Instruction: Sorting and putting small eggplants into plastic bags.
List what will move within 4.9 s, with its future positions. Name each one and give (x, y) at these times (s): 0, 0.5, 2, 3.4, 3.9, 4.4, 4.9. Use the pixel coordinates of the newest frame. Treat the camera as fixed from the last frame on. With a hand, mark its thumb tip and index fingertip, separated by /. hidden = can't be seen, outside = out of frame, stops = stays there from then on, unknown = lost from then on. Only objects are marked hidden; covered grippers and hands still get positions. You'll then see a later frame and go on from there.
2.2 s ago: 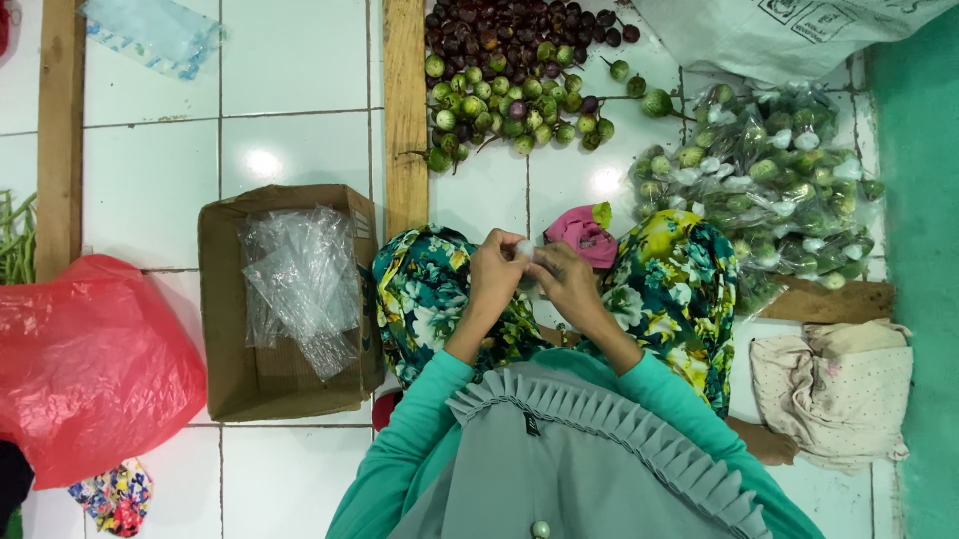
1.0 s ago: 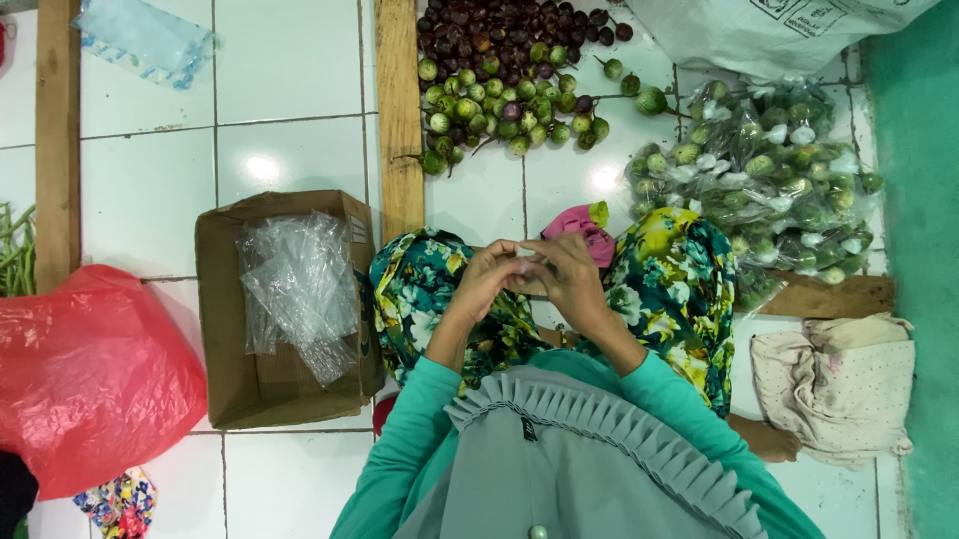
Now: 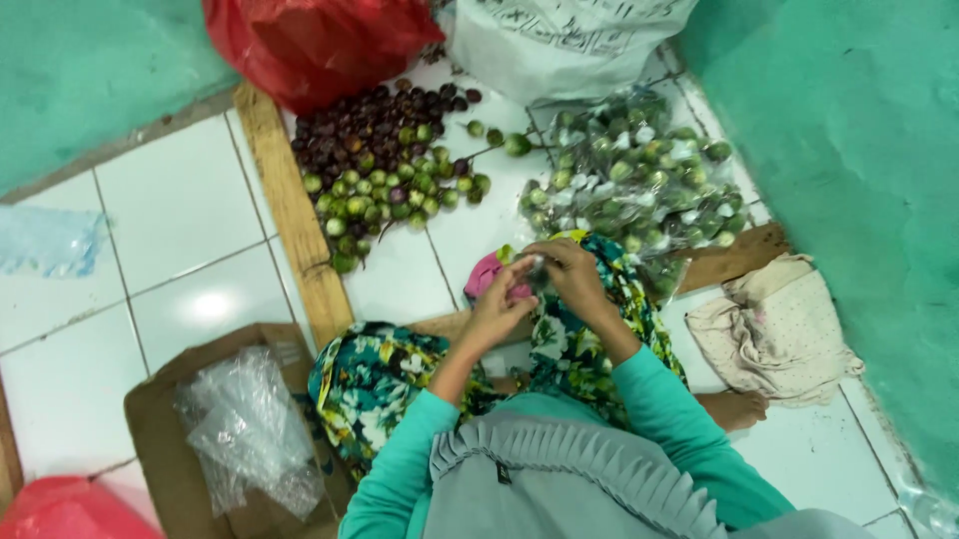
knotted clear bag of eggplants: (536, 274) (637, 233) hidden hidden hidden hidden hidden
pink cloth: (489, 277) (489, 277) (490, 277) (494, 256) (471, 318) (449, 318) (452, 317)
small green eggplant: hidden hidden hidden (411, 288) (442, 300) (439, 316) (440, 314)
left hand: (535, 301)/(532, 259) (632, 259)/(627, 208) (430, 270)/(430, 266) (423, 299)/(383, 280) (453, 313)/(412, 288) (456, 316)/(426, 286) (454, 318)/(421, 280)
right hand: (543, 261)/(528, 246) (648, 221)/(634, 205) (472, 288)/(472, 269) (492, 245)/(491, 238) (463, 293)/(458, 285) (448, 318)/(437, 292) (446, 320)/(438, 293)

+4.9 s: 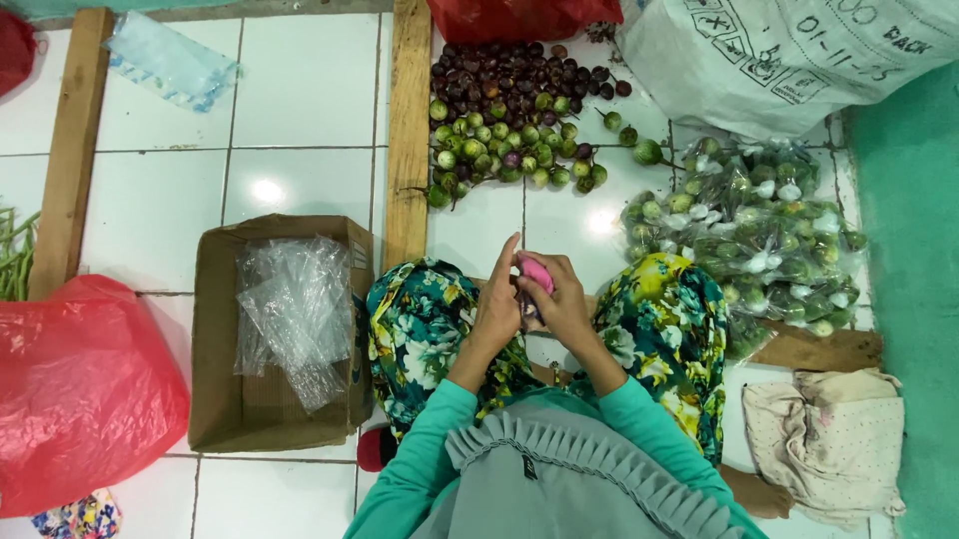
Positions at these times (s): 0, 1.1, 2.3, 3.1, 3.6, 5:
pink cloth: (533, 280) (541, 284) (528, 281) (567, 278) (577, 295) (577, 295)
left hand: (525, 285)/(515, 234) (530, 294)/(491, 226) (527, 298)/(499, 239) (517, 283)/(499, 244) (519, 278)/(513, 257) (308, 380)/(276, 380)
right hand: (523, 281)/(525, 253) (531, 287)/(527, 258) (522, 287)/(519, 257) (560, 278)/(567, 257) (526, 267)/(524, 262) (316, 370)/(296, 366)

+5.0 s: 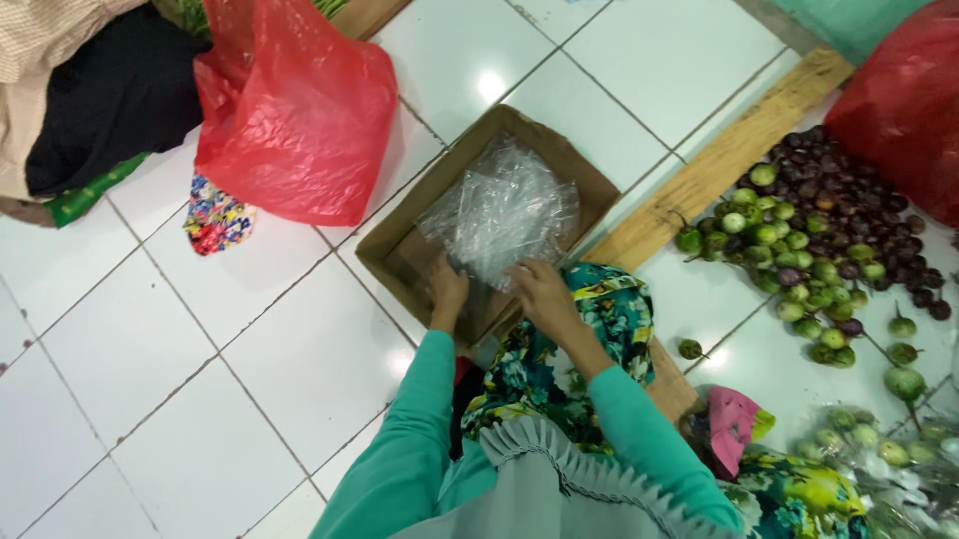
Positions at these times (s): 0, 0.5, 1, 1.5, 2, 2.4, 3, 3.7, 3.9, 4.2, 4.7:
pink cloth: (730, 427) (730, 427) (730, 427) (730, 427) (730, 427) (730, 427) (730, 427) (730, 427) (730, 427) (730, 427) (733, 403)
small green eggplant: (689, 349) (689, 349) (689, 349) (689, 349) (689, 349) (687, 357) (840, 398) (746, 372) (741, 365) (673, 343) (691, 306)
clear plastic bag: (494, 232) (476, 244) (529, 255) (662, 294) (723, 339) (786, 350) (797, 367) (744, 409) (746, 405) (749, 365) (754, 368)
left hand: (463, 271)/(443, 249) (476, 276)/(469, 261) (522, 270)/(506, 234) (666, 332)/(686, 306) (701, 339)/(718, 322) (767, 325)/(772, 311) (746, 331)/(763, 319) (736, 366)/(764, 345) (743, 359)/(777, 341) (767, 325)/(796, 316) (754, 409)/(772, 377)
right hand: (516, 287)/(507, 269) (485, 311)/(482, 268) (547, 292)/(556, 288) (680, 346)/(680, 339) (766, 357)/(754, 344) (681, 361)/(682, 354) (859, 420)/(914, 423) (756, 403)/(809, 387) (763, 393)/(814, 370) (824, 402)/(840, 389) (720, 387)/(741, 380)

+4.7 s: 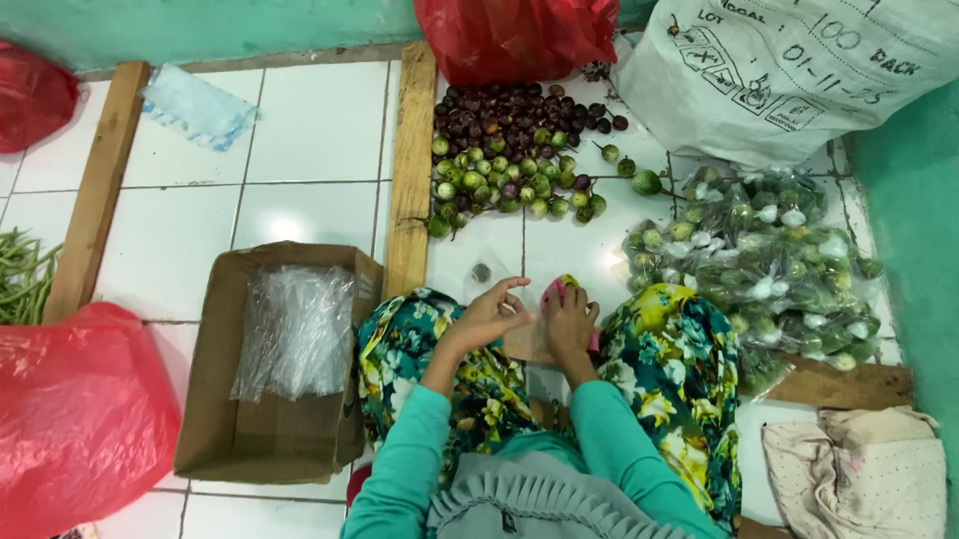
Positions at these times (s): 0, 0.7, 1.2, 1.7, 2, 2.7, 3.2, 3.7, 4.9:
pink cloth: (566, 307) (550, 301) (543, 307) (567, 295) (589, 291) (525, 348) (530, 356) (532, 349) (513, 349)
small green eggplant: hidden hidden (540, 213) (495, 282) (501, 310) (504, 349) (500, 350) (513, 349) (498, 360)
left hand: (531, 316)/(528, 282) (532, 214)/(540, 201) (548, 225)/(533, 205) (507, 293)/(491, 269) (509, 325)/(495, 295) (526, 350)/(507, 326) (518, 347)/(505, 321) (524, 358)/(514, 330) (510, 352)/(478, 306)
right hand: (548, 306)/(554, 288) (541, 303)/(550, 277) (534, 311)/(541, 285) (580, 286)/(586, 273) (608, 277)/(605, 251) (536, 342)/(529, 307) (522, 352)/(532, 306) (527, 335)/(526, 310) (503, 361)/(509, 327)

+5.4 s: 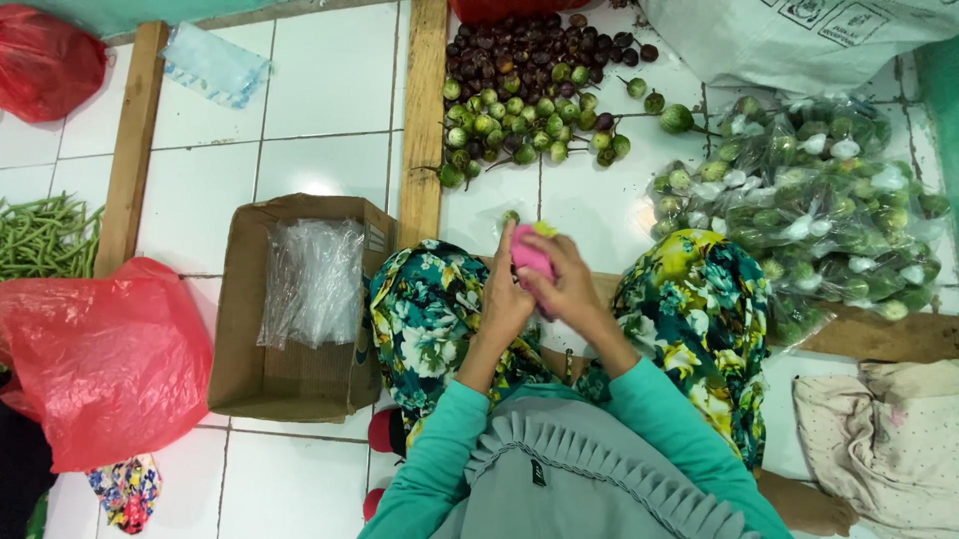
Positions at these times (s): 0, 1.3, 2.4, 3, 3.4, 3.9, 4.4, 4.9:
pink cloth: (530, 258) (553, 266) (561, 265) (551, 269) (573, 265) (604, 247) stops
clear plastic bag: (512, 247) (512, 247) (512, 247) (512, 247) (512, 247) (512, 247) (518, 270) (503, 236)
small green eggplant: (517, 274) (531, 272) (538, 271) (525, 269) (525, 264) (513, 270) (562, 242) (535, 249)
left hand: (532, 279)/(506, 220) (548, 284)/(500, 223) (550, 284)/(511, 225) (535, 283)/(503, 226) (536, 280)/(488, 228) (520, 265)/(500, 247) (529, 315)/(533, 292) (531, 261)/(531, 257)
right hand: (532, 264)/(536, 230) (538, 255)/(542, 237) (549, 245)/(552, 228) (541, 253)/(547, 230) (557, 246)/(561, 228) (520, 286)/(513, 255) (562, 247)/(566, 227) (544, 259)/(545, 228)

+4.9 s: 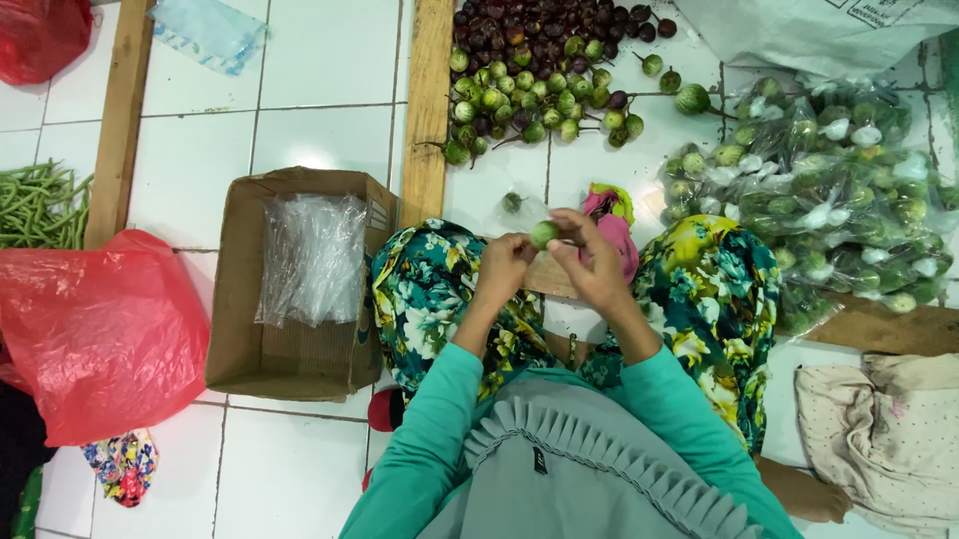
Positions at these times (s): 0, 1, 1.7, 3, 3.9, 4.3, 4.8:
small green eggplant: (511, 202) (516, 218) hidden (539, 214) (535, 236) stops
clear plastic bag: (520, 225) (525, 238) (532, 260) (542, 259) (539, 278) stops
small green eggplant: (544, 234) (535, 251) (533, 244) (549, 279) hidden hidden hidden
handful of green eggplants: (494, 108) (494, 108) (494, 108) (494, 108) (488, 115) (484, 131) (502, 177)
left hand: (537, 244)/(536, 240) (527, 233)/(522, 231) (524, 226)/(523, 231) (508, 207)/(508, 202) (488, 142)/(465, 85) (487, 143)/(470, 99) (502, 180)/(488, 139)
right hand: (553, 245)/(555, 212) (538, 261)/(543, 238) (530, 253)/(544, 221) (571, 198)/(562, 194) (490, 130)/(491, 78) (493, 136)/(489, 102) (507, 164)/(500, 142)

